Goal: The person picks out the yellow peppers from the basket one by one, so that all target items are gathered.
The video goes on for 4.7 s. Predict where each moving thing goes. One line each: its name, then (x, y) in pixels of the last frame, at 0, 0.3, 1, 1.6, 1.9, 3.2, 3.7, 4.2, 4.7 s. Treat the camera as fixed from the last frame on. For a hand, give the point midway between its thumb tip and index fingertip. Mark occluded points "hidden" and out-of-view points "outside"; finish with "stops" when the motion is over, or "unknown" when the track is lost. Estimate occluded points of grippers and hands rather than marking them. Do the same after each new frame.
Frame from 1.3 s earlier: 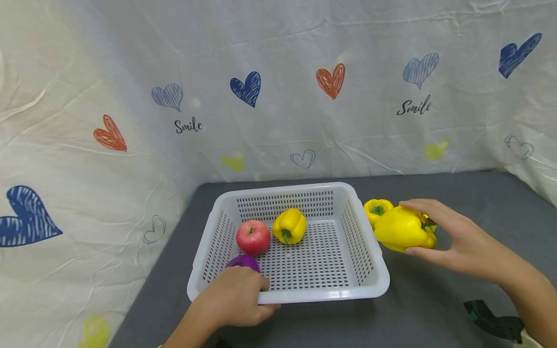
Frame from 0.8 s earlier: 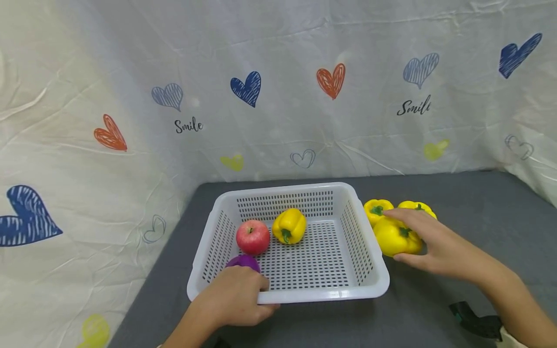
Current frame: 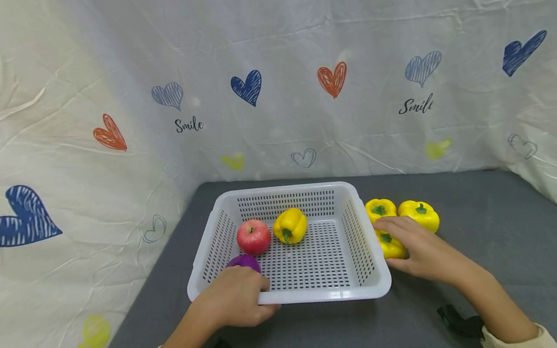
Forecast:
right hand: (374, 246) (375, 247) (376, 240) (348, 240) (328, 241) (294, 248) (293, 244) (291, 239) (296, 230)

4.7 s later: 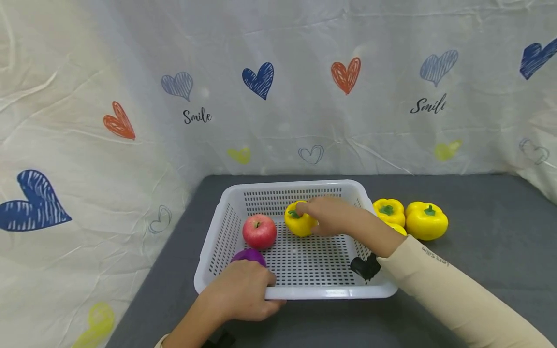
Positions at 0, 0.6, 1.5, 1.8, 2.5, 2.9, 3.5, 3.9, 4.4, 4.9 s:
yellow bell pepper: (300, 218) (304, 219) (303, 222) (300, 227) (291, 228) (290, 234) (287, 227) (284, 244) (296, 263) (337, 267)
right hand: (302, 227) (305, 225) (302, 230) (299, 234) (288, 235) (286, 237) (284, 232) (284, 252) (301, 276) (345, 284)

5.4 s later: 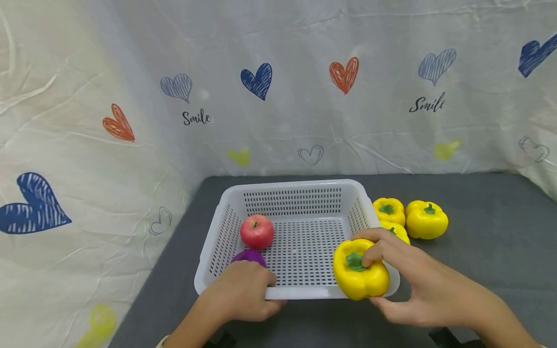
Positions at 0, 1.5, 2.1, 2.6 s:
yellow bell pepper: (360, 269) (436, 262) (438, 261) (432, 258)
right hand: (370, 286) (442, 280) (445, 278) (438, 272)

